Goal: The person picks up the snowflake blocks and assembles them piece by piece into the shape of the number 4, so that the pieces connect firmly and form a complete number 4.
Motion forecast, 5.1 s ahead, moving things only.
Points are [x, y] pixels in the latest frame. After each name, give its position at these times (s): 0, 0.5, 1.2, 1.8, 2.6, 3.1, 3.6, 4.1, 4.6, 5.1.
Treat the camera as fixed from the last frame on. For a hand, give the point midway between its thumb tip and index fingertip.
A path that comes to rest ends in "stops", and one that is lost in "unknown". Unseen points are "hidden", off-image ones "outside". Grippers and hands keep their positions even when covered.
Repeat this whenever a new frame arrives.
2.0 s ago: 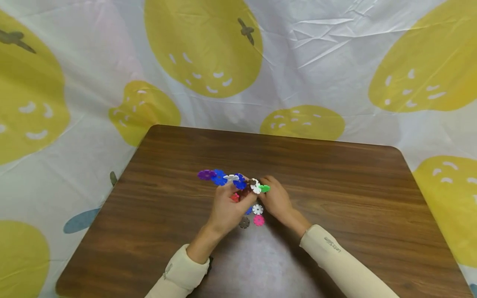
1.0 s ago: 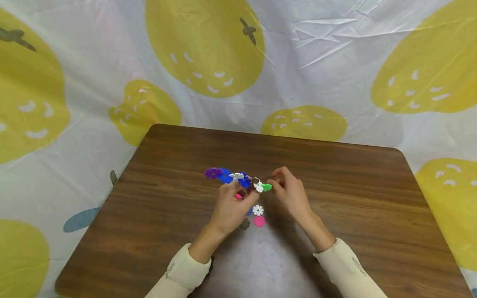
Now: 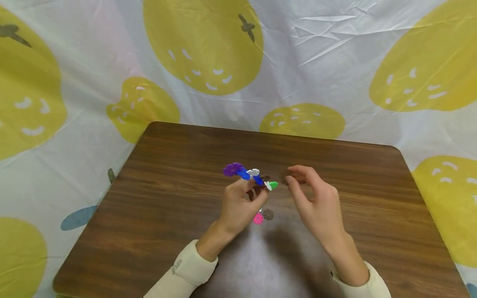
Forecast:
multicolored snowflake block assembly: [257, 179] [261, 182] [255, 179] [246, 178] [245, 179] [243, 178] [242, 178] [245, 177] [251, 177] [256, 176]
brown snowflake block: [284, 177] [279, 180] [268, 178] [262, 178] [261, 178] [260, 177] [260, 177] [262, 179] [268, 182] [272, 183]
brown snowflake block: hidden hidden hidden [260, 196] [260, 196] [261, 195] [265, 188] [287, 175] [285, 172] [278, 176]
left hand: [268, 186] [270, 186] [263, 181] [256, 182] [256, 183] [254, 182] [254, 184] [257, 184] [261, 186] [266, 187]
right hand: [289, 174] [280, 177] [273, 174] [283, 183] [266, 192] [261, 193] [268, 185] [287, 171] [289, 169] [284, 172]

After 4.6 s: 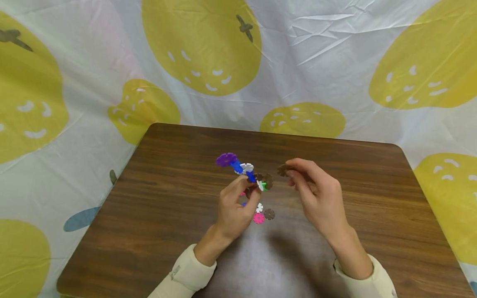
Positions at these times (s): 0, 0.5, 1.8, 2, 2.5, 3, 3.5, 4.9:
multicolored snowflake block assembly: [250, 176] [255, 176] [246, 175] [247, 175] [234, 172] [233, 173] [232, 172] [236, 173]
brown snowflake block: [268, 181] [272, 183] [266, 182] [266, 181] [253, 176] stops
brown snowflake block: [283, 171] [276, 175] [265, 175] [267, 173] [258, 168] stops
white snowflake block: [259, 208] [259, 208] [259, 208] [259, 208] [259, 208] [259, 208] [259, 208] [281, 178]
left hand: [261, 185] [266, 186] [260, 186] [259, 185] [248, 183] stops
right hand: [288, 168] [283, 171] [272, 172] [275, 170] [288, 174] [272, 194] [263, 202] [283, 178]

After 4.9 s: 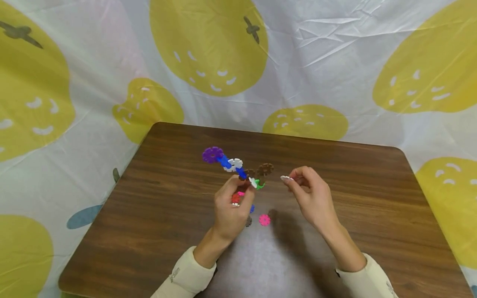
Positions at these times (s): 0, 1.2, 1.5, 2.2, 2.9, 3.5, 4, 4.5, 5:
multicolored snowflake block assembly: [241, 173] [258, 178] [260, 177] [257, 176] [257, 174] [251, 170] [243, 173] [243, 178] [228, 172]
brown snowflake block: [260, 176] [274, 183] [275, 182] [273, 181] [271, 180] [269, 176] [258, 175] [253, 177] [248, 179]
brown snowflake block: [266, 169] [281, 175] [281, 175] [278, 175] [277, 173] [273, 170] [266, 172] [259, 173] [252, 175]
white snowflake block: [286, 178] [293, 162] [290, 164] [286, 164] [282, 163] [279, 159] [271, 163] [267, 166] [256, 166]
left hand: [255, 184] [266, 188] [267, 188] [263, 186] [262, 185] [262, 178] [262, 173] [260, 174] [249, 174]
right hand: [287, 179] [293, 159] [290, 161] [286, 161] [284, 161] [280, 157] [273, 163] [271, 168] [292, 172]

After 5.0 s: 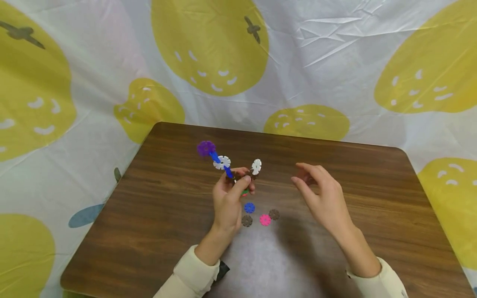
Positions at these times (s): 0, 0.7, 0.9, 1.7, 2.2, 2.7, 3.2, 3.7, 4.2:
multicolored snowflake block assembly: [229, 172] [229, 173] [229, 173] [229, 175] [230, 176] [244, 182] [250, 179] [254, 173] [261, 166]
brown snowflake block: [248, 179] [249, 178] [249, 178] hidden hidden hidden hidden [274, 179] [279, 172]
brown snowflake block: [253, 175] [254, 176] [254, 176] [253, 176] [255, 178] [268, 184] [274, 183] [279, 179] [285, 172]
white snowflake block: [256, 166] [257, 168] [258, 168] [257, 169] [259, 170] [274, 179] [280, 178] [285, 174] [291, 167]
blue snowflake block: [250, 208] [250, 208] [250, 208] [251, 207] [271, 184] [291, 166] [295, 167] [297, 167] [300, 157]
left hand: [250, 174] [250, 175] [250, 175] [250, 175] [253, 176] [267, 184] [273, 183] [278, 178] [283, 171]
right hand: [293, 172] [269, 191] [260, 197] [254, 203] [273, 182] [292, 165] [294, 165] [295, 164] [301, 156]

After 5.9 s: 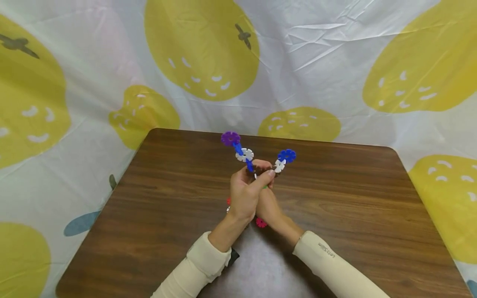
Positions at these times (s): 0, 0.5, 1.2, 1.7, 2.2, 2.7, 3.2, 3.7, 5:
pink snowflake block: hidden hidden hidden [293, 159] [303, 153] [304, 151] [299, 152] [297, 153] [292, 153]

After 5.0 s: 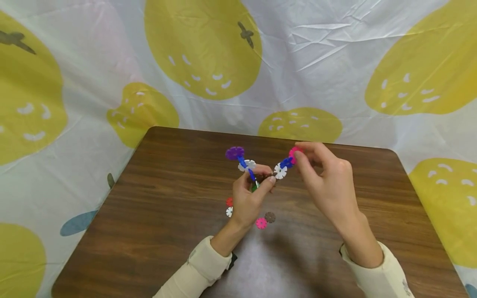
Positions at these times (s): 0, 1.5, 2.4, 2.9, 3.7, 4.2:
multicolored snowflake block assembly: [253, 175] [238, 167] [238, 169] [239, 169] [241, 173] [241, 175]
white snowflake block: [280, 171] [267, 164] [266, 165] [268, 166] [269, 168] [270, 171]
blue snowflake block: [287, 163] [274, 155] [274, 156] [274, 157] [274, 158] [275, 162]
pink snowflake block: [295, 155] [281, 146] [281, 147] [282, 149] [280, 148] [280, 153]
red snowflake block: [230, 202] hidden hidden hidden [268, 183] [297, 166]
left hand: [274, 175] [261, 168] [261, 169] [262, 170] [266, 170] [268, 169]
right hand: [295, 151] [273, 181] unknown

